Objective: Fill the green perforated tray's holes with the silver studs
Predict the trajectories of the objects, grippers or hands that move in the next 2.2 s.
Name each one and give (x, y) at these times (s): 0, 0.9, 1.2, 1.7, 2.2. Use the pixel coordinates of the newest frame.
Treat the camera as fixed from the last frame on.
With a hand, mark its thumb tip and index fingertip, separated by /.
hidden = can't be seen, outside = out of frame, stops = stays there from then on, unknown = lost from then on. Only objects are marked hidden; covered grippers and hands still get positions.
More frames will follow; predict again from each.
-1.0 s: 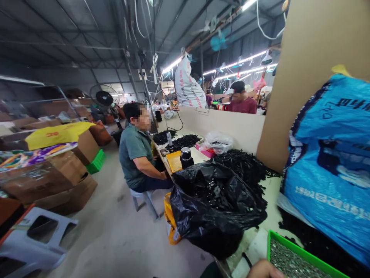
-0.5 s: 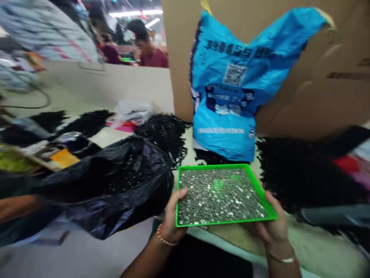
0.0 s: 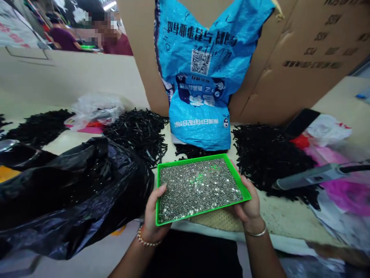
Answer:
left hand: (167, 187)/(171, 183) (166, 193)/(171, 180) (166, 195)/(170, 187) (169, 194)/(173, 187) (168, 192)/(172, 187)
right hand: (241, 175)/(229, 161) (253, 176)/(241, 159) (219, 180)/(214, 162) (238, 201)/(230, 179) (249, 172)/(228, 163)

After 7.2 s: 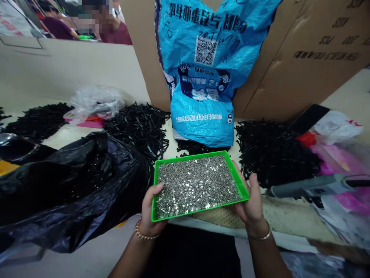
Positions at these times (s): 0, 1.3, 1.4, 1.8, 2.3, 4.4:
green perforated tray of silver studs: (198, 185) (208, 189) (205, 188) (206, 189) (199, 190) (210, 189)
left hand: (162, 184)/(166, 180) (169, 178)/(165, 163) stops
right hand: (251, 172)/(231, 163) (267, 183)/(242, 168) (268, 184)/(242, 168) (269, 186)/(242, 170) (265, 186)/(241, 170) unknown

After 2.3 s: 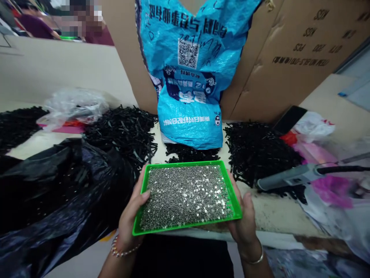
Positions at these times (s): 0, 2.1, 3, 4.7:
green perforated tray of silver studs: (186, 196) (197, 194) (197, 196) (203, 198)
left hand: (152, 188)/(148, 171) (151, 188)/(150, 169) (165, 193)/(165, 183) (169, 192)/(170, 187)

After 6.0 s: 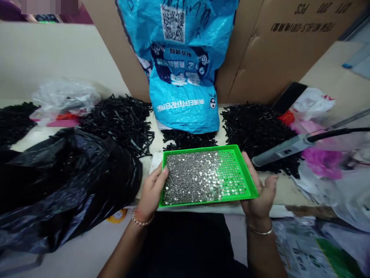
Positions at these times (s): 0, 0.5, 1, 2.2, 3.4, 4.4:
green perforated tray of silver studs: (206, 175) (214, 181) (227, 197) (291, 230) (274, 187) (274, 186)
left hand: (168, 168)/(170, 163) (176, 169)/(182, 171) (190, 176)/(194, 179) (282, 227)/(264, 211) (265, 168)/(268, 169) (249, 208)/(252, 202)
right hand: (272, 174)/(240, 155) (291, 186)/(255, 161) (345, 234)/(286, 183) (320, 234)/(305, 220) (268, 207)/(270, 205) (264, 209)/(267, 205)

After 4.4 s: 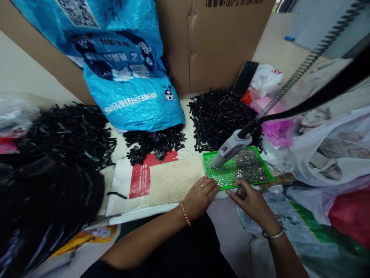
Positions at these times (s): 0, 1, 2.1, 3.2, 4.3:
left hand: (217, 194)/(220, 188) (212, 193)/(211, 183) (209, 197)/(205, 170) unknown
right hand: (229, 192)/(234, 187) (245, 181)/(241, 170) (218, 192)/(214, 188) (219, 185)/(214, 180) (218, 191)/(211, 180)

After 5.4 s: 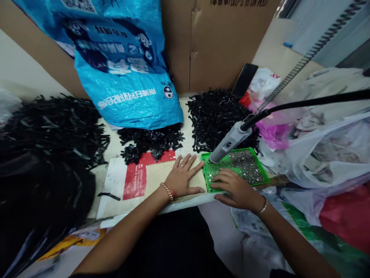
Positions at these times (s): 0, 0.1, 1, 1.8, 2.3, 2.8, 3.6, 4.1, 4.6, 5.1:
right hand: (215, 196)/(210, 186) (218, 195)/(210, 185) (220, 191)/(214, 178) (227, 183)/(222, 174) (237, 182)/(231, 179) (217, 184)/(215, 177) (221, 190)/(216, 183) (219, 197)/(213, 186) (215, 191)/(210, 183) (214, 193)/(209, 185)

